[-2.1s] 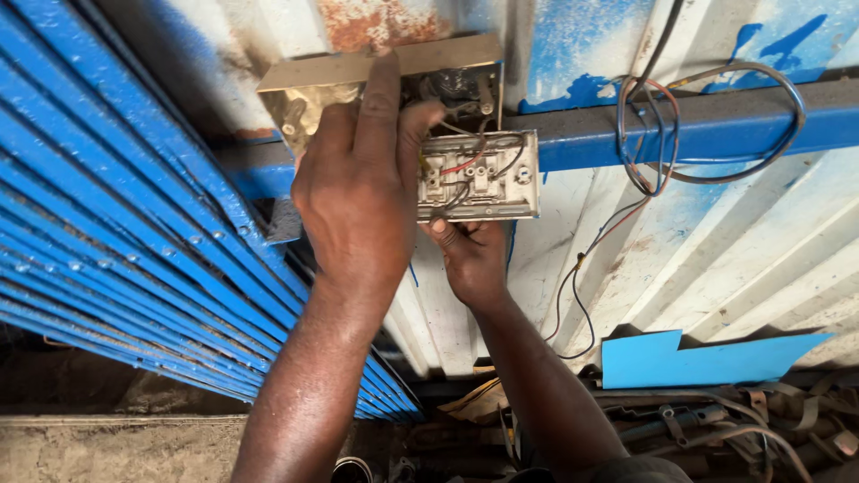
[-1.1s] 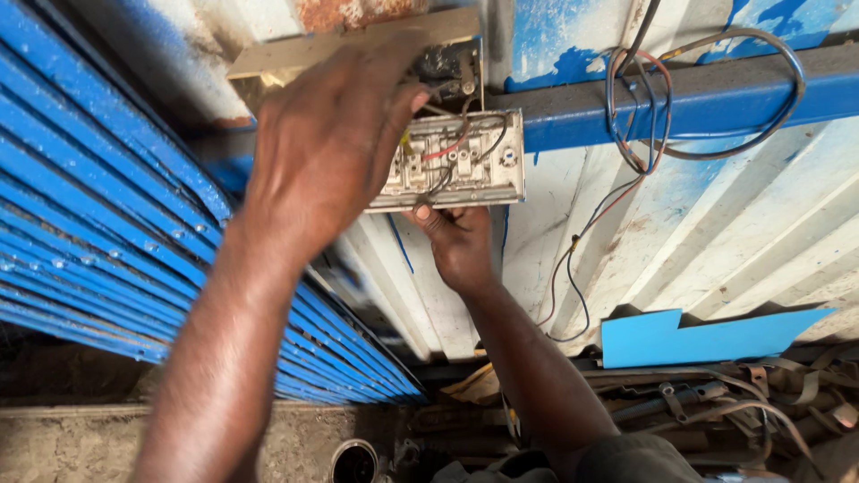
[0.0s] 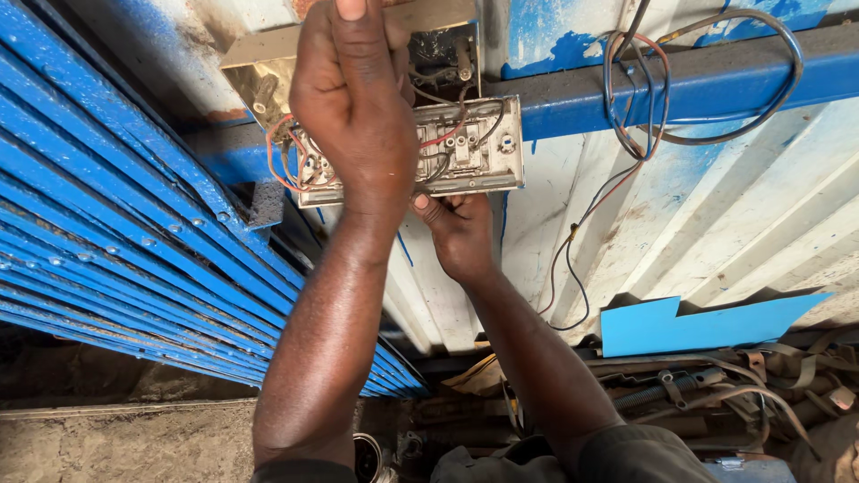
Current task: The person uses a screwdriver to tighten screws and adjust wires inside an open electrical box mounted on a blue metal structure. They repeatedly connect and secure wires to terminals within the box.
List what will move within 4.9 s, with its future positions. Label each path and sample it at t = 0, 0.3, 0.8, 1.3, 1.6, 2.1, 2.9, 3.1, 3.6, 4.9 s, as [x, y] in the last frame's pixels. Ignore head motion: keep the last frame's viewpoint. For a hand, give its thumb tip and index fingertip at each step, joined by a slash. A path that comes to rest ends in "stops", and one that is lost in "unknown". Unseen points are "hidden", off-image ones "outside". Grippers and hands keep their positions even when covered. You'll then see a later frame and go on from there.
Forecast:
white switch panel: [419, 152] [415, 150] [408, 156] [364, 179] [352, 187] [359, 185] [380, 181] [388, 177] stops
yellow screwdriver: [407, 130] [404, 131] [401, 227] [399, 282] [401, 282] [409, 274] stops
left hand: [356, 8]/[394, 53] outside/[412, 44] [358, 202]/[367, 210] [367, 201]/[382, 216] [371, 202]/[383, 214] [376, 204]/[387, 210] [380, 208]/[387, 229] [380, 211]/[391, 220] [373, 208]/[387, 220] [381, 212]/[393, 223]
right hand: [417, 195]/[412, 172] [421, 193]/[418, 167] [423, 194]/[428, 171] [469, 152]/[475, 136] [419, 166]/[408, 157] [422, 171]/[418, 166] [553, 153]/[557, 144] [546, 170]/[549, 163] [534, 220]/[532, 210] [525, 144]/[535, 149]

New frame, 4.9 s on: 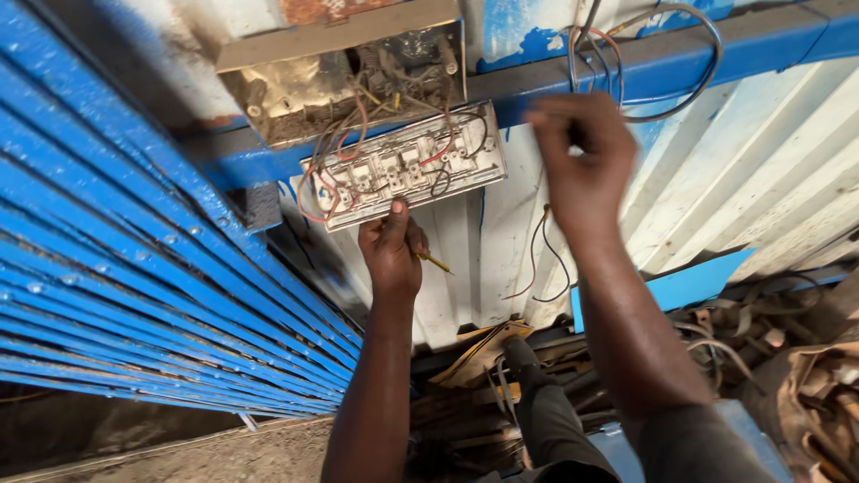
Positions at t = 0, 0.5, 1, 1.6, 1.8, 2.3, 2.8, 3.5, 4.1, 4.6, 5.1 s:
yellow screwdriver: [434, 262] [422, 265] [425, 263] [427, 261] [430, 263] [426, 283] [428, 366] [432, 465] [463, 356] [489, 263] [467, 208]
cable with red and black wires: [546, 209] [546, 209] [546, 209] [546, 209] [546, 209] [546, 209] [546, 209] [544, 276] [517, 265] [569, 173] [555, 171]
left hand: [396, 204]/[407, 214] [391, 207]/[399, 211] [394, 205]/[400, 210] [394, 206]/[401, 213] [393, 206]/[400, 208] [411, 245]/[395, 229] [413, 337]/[408, 323] [442, 400]/[437, 380] [512, 329]/[509, 310] [467, 205]/[471, 210] [460, 147]/[461, 154]
right hand: [535, 120]/[543, 123] [475, 86]/[491, 90] [464, 76]/[480, 80] [493, 152]/[502, 149] [500, 154]/[507, 155] [502, 143]/[508, 141] [619, 279]/[625, 266] [556, 355]/[555, 343] [524, 323]/[519, 298] [493, 223]/[492, 203] [464, 173]/[458, 185]

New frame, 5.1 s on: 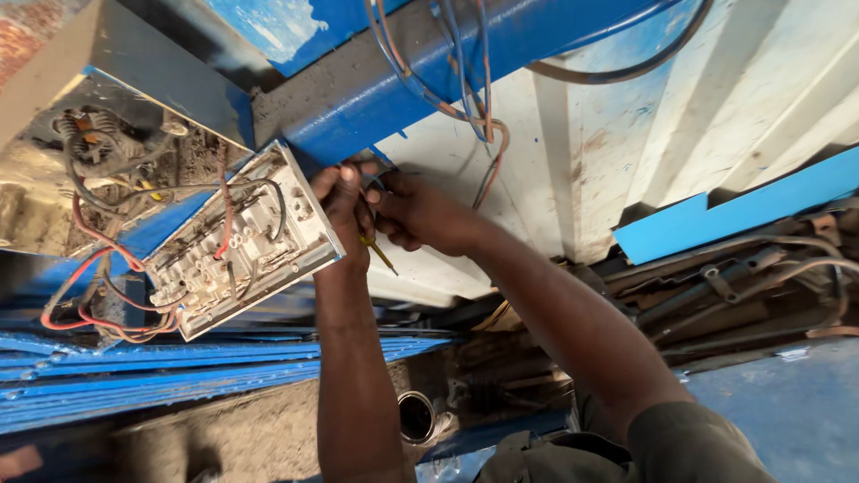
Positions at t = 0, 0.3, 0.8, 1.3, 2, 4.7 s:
yellow screwdriver: [376, 250] [367, 234] hidden hidden [411, 246] hidden
cable with red and black wires: [491, 174] [486, 177] [477, 183] [481, 164] [511, 162] hidden
left hand: [346, 171]/[356, 174] [330, 154]/[340, 161] [332, 151]/[343, 146] [370, 148]/[377, 133] [374, 156]/[381, 136] [105, 415]/[100, 404]
right hand: [370, 196]/[372, 208] [361, 204]/[357, 181] [363, 215]/[361, 211] [373, 178]/[368, 163] [413, 186]/[399, 169] unknown

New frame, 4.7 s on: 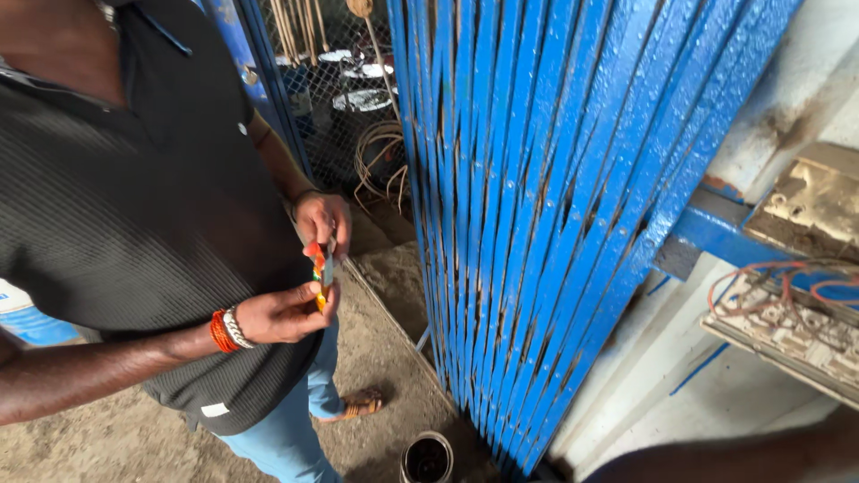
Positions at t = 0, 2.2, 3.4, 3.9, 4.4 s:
yellow screwdriver: hidden [817, 451] [798, 435] [849, 450] [814, 442]
left hand: [480, 254]/[493, 248] [841, 384]/[836, 364] outside/[856, 354] outside outside

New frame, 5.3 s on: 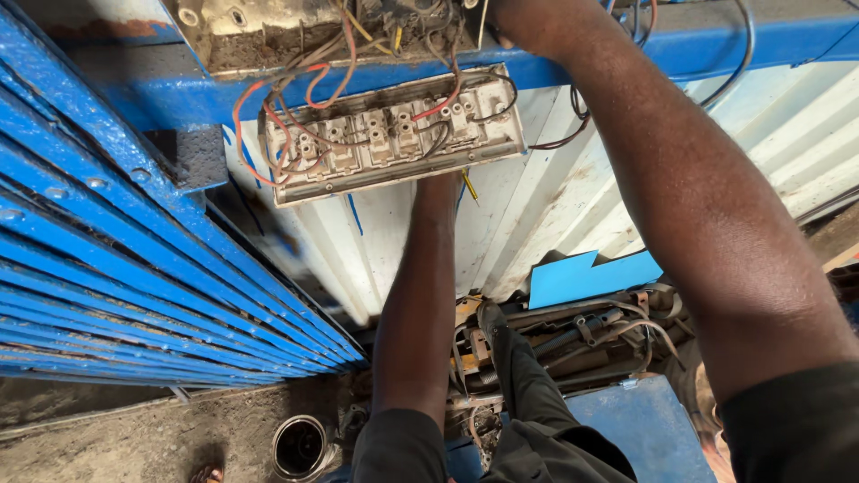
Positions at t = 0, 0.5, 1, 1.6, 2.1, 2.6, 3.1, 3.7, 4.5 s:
yellow screwdriver: [468, 184] [472, 196] [484, 185] [494, 181] [484, 181] [443, 380] outside [443, 400] [496, 205]
cable with red and black wires: [561, 141] [559, 143] [548, 145] [546, 142] [540, 134] [554, 133] [538, 127] [555, 121] outside
left hand: [464, 116]/[446, 97] [465, 129]/[444, 107] [468, 123]/[450, 102] [463, 115]/[448, 95] [464, 122]/[452, 105] [448, 307]/[447, 308] [389, 449]/[392, 444] [439, 324]/[445, 325] [453, 129]/[453, 127]

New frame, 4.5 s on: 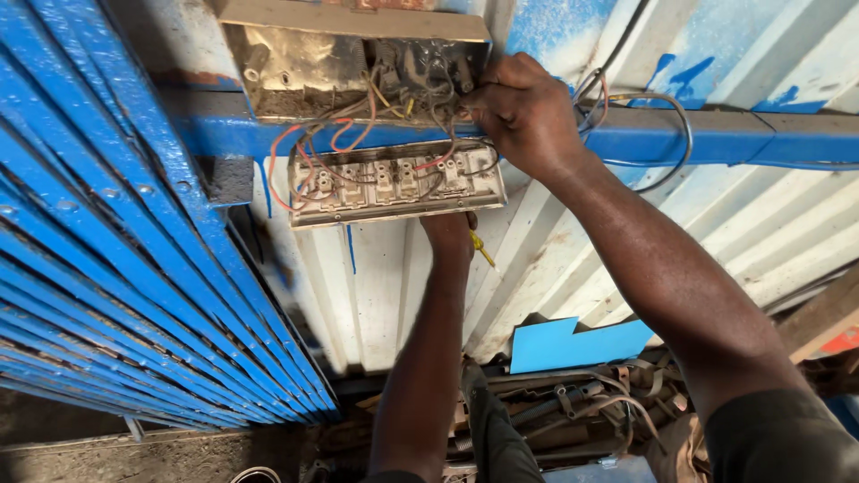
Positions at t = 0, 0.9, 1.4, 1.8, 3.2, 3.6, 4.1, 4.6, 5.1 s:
yellow screwdriver: [481, 248] [465, 226] [479, 213] [510, 216] [494, 188] hidden hidden hidden hidden
cable with red and black wires: [588, 101] [519, 184] [565, 99] [536, 136] [568, 148] [552, 153] [556, 164] [542, 179] [530, 173]
left hand: [449, 183]/[450, 181] [448, 150]/[448, 147] [446, 145]/[448, 137] [473, 159]/[476, 144] [521, 189]/[518, 141] [517, 192]/[520, 183] [504, 188]/[517, 180] [495, 187]/[511, 170] [479, 152]/[473, 127]
right hand: [472, 117]/[466, 102] [471, 118]/[463, 109] [459, 144]/[466, 143] [503, 186]/[515, 183] [543, 178]/[557, 143] [541, 196]/[548, 190] [533, 216]/[539, 201] [526, 213]/[527, 202] [572, 170]/[562, 181]

